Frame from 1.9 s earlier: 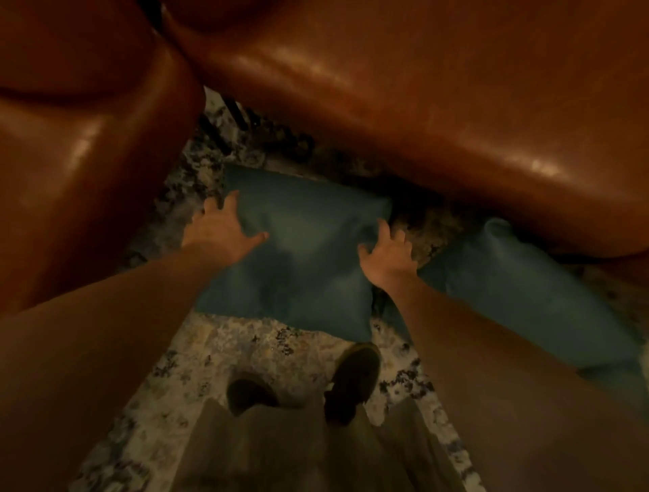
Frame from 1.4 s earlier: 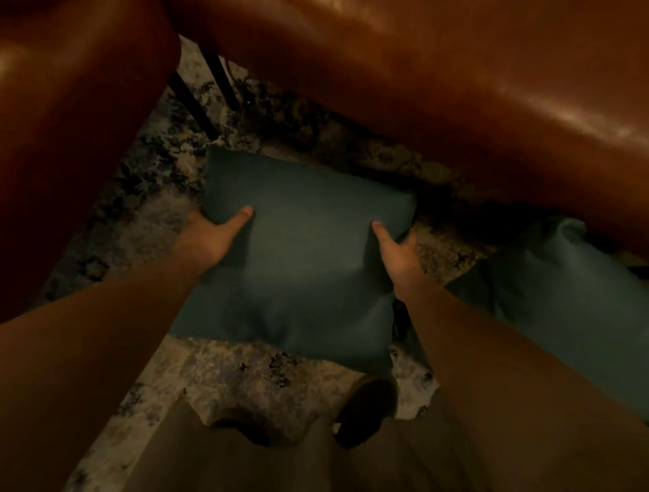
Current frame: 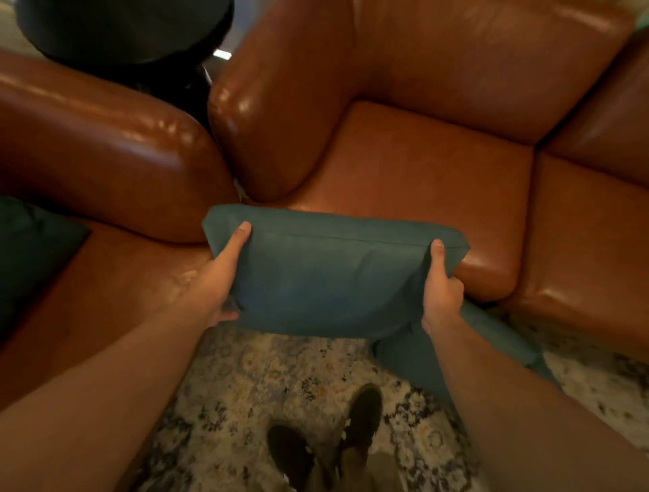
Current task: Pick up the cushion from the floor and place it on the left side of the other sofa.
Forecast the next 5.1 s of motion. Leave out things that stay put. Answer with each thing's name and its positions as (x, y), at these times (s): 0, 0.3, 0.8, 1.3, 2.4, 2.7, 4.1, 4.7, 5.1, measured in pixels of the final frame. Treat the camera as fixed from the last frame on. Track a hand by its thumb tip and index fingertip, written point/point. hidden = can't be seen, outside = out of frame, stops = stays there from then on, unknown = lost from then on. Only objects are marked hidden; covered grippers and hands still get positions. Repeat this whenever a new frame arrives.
teal square cushion: (335, 272) (353, 253) (395, 185) (440, 115) (418, 36) (429, 35) (436, 59) (422, 61) (424, 67)
left hand: (247, 223)/(241, 243) (233, 207)/(228, 217) (347, 145)/(292, 109) outside/(361, 6) outside outside outside outside outside
right hand: (438, 240)/(429, 267) (486, 212)/(482, 238) (558, 153)/(519, 192) (594, 97)/(532, 150) (516, 24)/(503, 50) (534, 17)/(528, 34) (521, 16)/(542, 16) (466, 1)/(464, 5) (505, 8)/(517, 45)

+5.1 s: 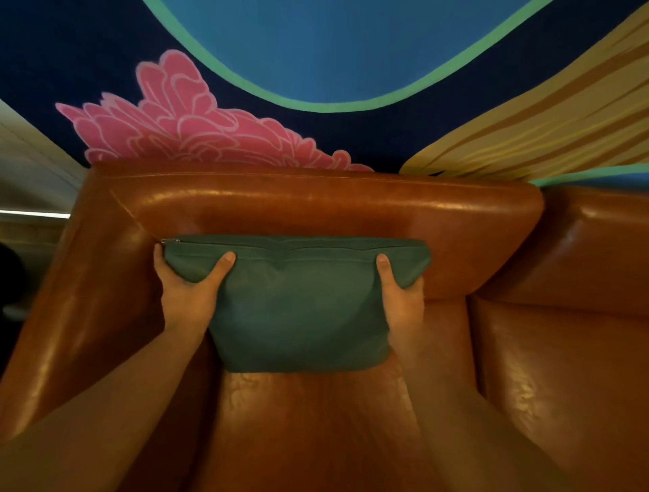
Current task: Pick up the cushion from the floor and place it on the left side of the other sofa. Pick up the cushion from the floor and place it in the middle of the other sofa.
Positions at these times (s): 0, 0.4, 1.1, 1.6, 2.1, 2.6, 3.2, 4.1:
left hand: (232, 255)/(156, 245) (232, 252)/(160, 233) (265, 279)/(251, 259) (278, 315)/(254, 272) outside/(187, 418) outside outside outside
right hand: (379, 255)/(410, 265) (384, 254)/(407, 260) (374, 286)/(387, 267) (372, 317)/(378, 276) (334, 486)/(355, 419) outside outside outside

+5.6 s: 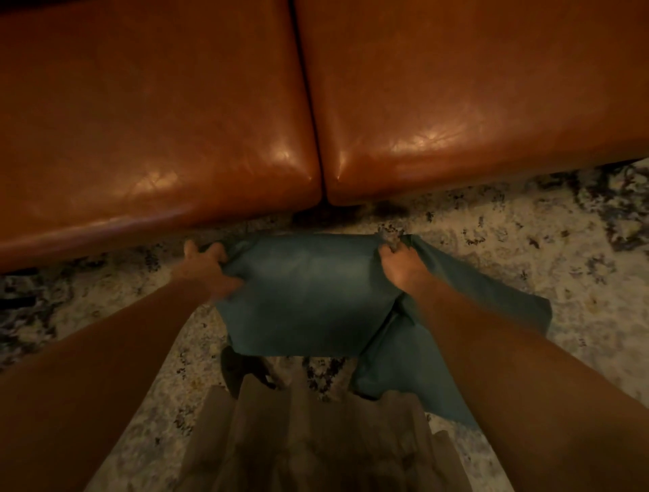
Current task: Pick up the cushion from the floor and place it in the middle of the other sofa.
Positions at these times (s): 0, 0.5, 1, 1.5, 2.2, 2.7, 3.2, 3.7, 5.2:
teal square cushion: (309, 294) (299, 291) (276, 266) outside hidden hidden hidden hidden outside
left hand: (239, 285)/(222, 264) (196, 318)/(172, 284) outside unknown
right hand: (383, 246)/(395, 249) (391, 282)/(405, 277) (569, 198)/(597, 215) unknown

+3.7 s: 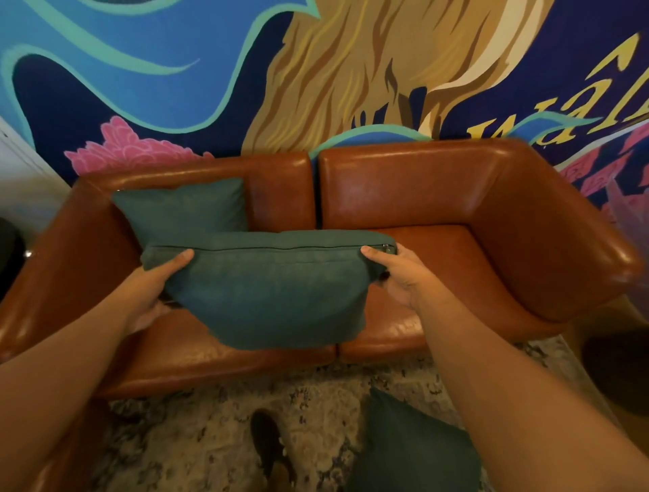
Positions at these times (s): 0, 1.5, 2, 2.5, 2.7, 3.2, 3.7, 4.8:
teal square cushion: (279, 287) (314, 213) (319, 217) stops
left hand: (192, 251)/(192, 249) (268, 171)/(264, 185) (279, 177)/(271, 190) (295, 173)/(264, 181) (294, 181)/(263, 184) (314, 188)/(311, 181) (284, 179)/(267, 173) (287, 180)/(264, 190)
right hand: (360, 252)/(366, 243) (362, 168)/(373, 178) (361, 171)/(376, 177) (352, 180)/(370, 169) (353, 181)/(367, 171) (333, 188)/(333, 179) (357, 180)/(376, 171) (356, 182)/(377, 182)

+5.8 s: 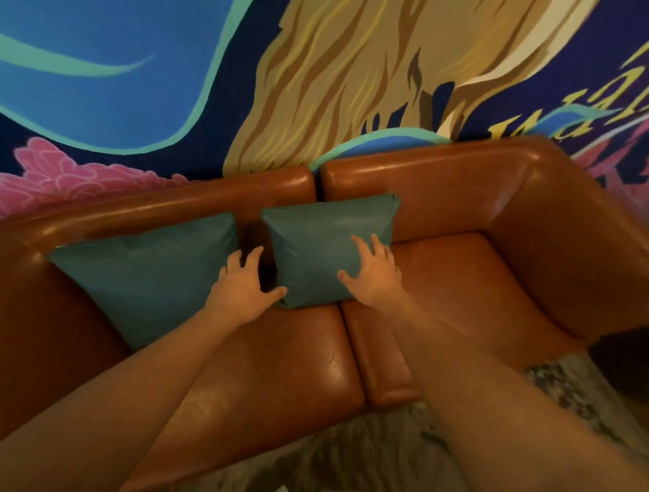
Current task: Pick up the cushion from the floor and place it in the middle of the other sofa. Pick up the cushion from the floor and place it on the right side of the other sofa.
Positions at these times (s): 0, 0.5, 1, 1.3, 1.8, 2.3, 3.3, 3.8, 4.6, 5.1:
left hand: (287, 289)/(258, 244) (328, 368)/(296, 299) outside/(476, 434) outside/(550, 456) outside/(613, 452) outside outside outside outside outside
right hand: (337, 272)/(355, 236) (395, 363)/(423, 313) outside/(635, 482) outside outside outside outside outside outside outside

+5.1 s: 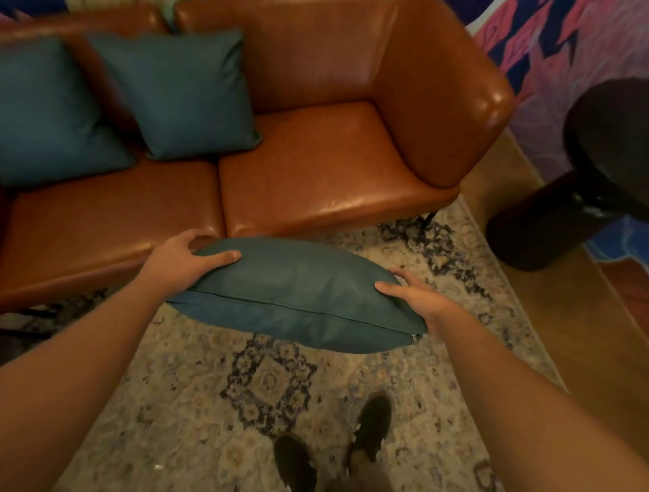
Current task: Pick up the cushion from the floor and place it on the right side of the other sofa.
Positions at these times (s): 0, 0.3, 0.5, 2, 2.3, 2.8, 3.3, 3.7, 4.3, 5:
teal square cushion: (299, 294) (288, 273) (309, 247) (337, 50) (339, 41) (337, 43) (330, 47) (328, 47) (327, 47) (328, 53)
left hand: (243, 249)/(217, 236) (185, 205)/(165, 197) (212, 209)/(165, 166) outside outside outside (291, 1)/(268, 25) outside/(273, 20) (320, 14)/(312, 11) (279, 2)/(270, 22)
right hand: (375, 283)/(385, 270) (385, 254)/(390, 246) (406, 210)/(417, 202) outside outside outside/(396, 9) (369, 5)/(383, 21) outside/(370, 20) (332, 12)/(332, 6) (378, 6)/(370, 37)

